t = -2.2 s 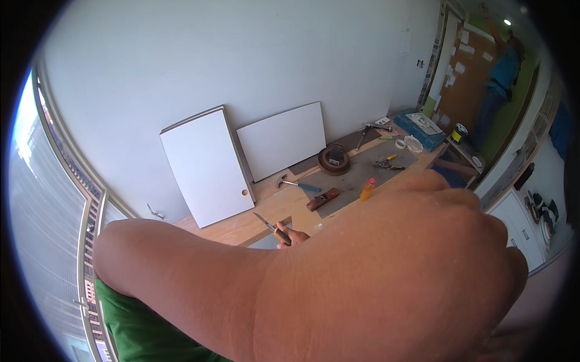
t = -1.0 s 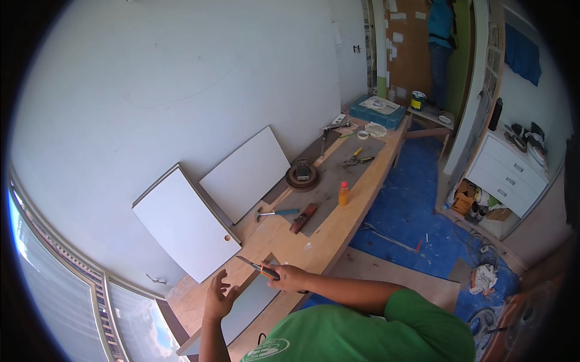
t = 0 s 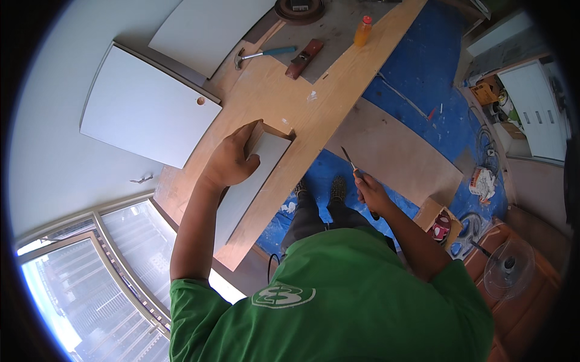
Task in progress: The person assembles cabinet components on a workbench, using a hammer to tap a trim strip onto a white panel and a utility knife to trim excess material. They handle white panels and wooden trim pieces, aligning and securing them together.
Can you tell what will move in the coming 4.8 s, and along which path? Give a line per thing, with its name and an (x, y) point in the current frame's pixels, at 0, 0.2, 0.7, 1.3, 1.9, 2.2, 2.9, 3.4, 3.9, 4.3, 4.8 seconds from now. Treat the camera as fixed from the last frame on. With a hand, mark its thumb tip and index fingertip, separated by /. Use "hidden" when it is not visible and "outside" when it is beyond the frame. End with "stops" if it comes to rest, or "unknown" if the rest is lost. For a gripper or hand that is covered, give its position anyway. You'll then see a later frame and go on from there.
orange and black utility knife: (357, 174) (332, 163) (306, 153) (303, 154) (302, 153) (302, 154) (305, 162) (303, 152) (300, 151) (301, 153) (306, 155)
long white panel with wood edge trim: (246, 186) (258, 137) (260, 139) (256, 144) (258, 162) (261, 166) (264, 167) (267, 163) (267, 161) (267, 161) (278, 158)
left hand: (252, 159)/(255, 122) (253, 162)/(259, 121) (248, 163)/(259, 121) (250, 160)/(260, 121) (255, 155)/(254, 131) (257, 154)/(257, 133) (257, 156)/(258, 135) (255, 156)/(256, 134) (256, 158)/(260, 129) stops
right hand: (356, 178)/(355, 183) (333, 171)/(332, 164) (310, 162)/(307, 154) (306, 162)/(305, 157) (304, 162)/(305, 158) (305, 163)/(306, 160) (308, 171)/(309, 167) (302, 156)/(306, 165) (299, 155)/(303, 160) (300, 158)/(305, 166) (305, 158)/(309, 166)

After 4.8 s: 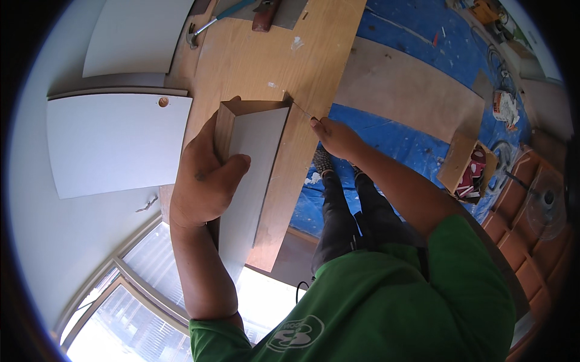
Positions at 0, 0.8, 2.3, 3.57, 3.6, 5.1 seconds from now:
orange and black utility knife: (313, 119) (304, 117) (301, 114) (291, 84) (293, 84) (444, 175)
long white panel with wood edge trim: (246, 181) (248, 183) (247, 185) (241, 188) (242, 189) (244, 198)
left hand: (241, 160)/(234, 113) (242, 160)/(237, 111) (238, 160)/(236, 119) (237, 163)/(236, 116) (237, 163)/(236, 114) (227, 208)/(210, 210)
right hand: (312, 123)/(321, 131) (303, 121)/(314, 133) (300, 119)/(309, 129) (298, 106)/(303, 95) (298, 106)/(304, 95) (435, 187)/(437, 189)

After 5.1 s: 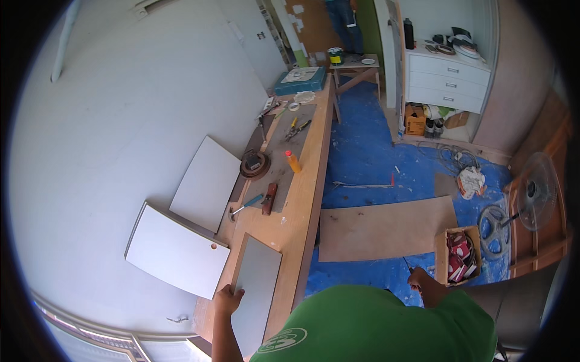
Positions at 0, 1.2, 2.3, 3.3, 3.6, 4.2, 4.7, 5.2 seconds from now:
orange and black utility knife: (411, 270) hidden (408, 282) (407, 274) (407, 273) (406, 270) stops
long white panel with wood edge trim: (253, 290) (248, 307) (249, 295) stops
right hand: (407, 282)/(410, 283) (392, 267)/(392, 265) (407, 295)/(410, 293) (407, 284)/(408, 285) (408, 282)/(408, 284) (405, 281)/(407, 282) stops

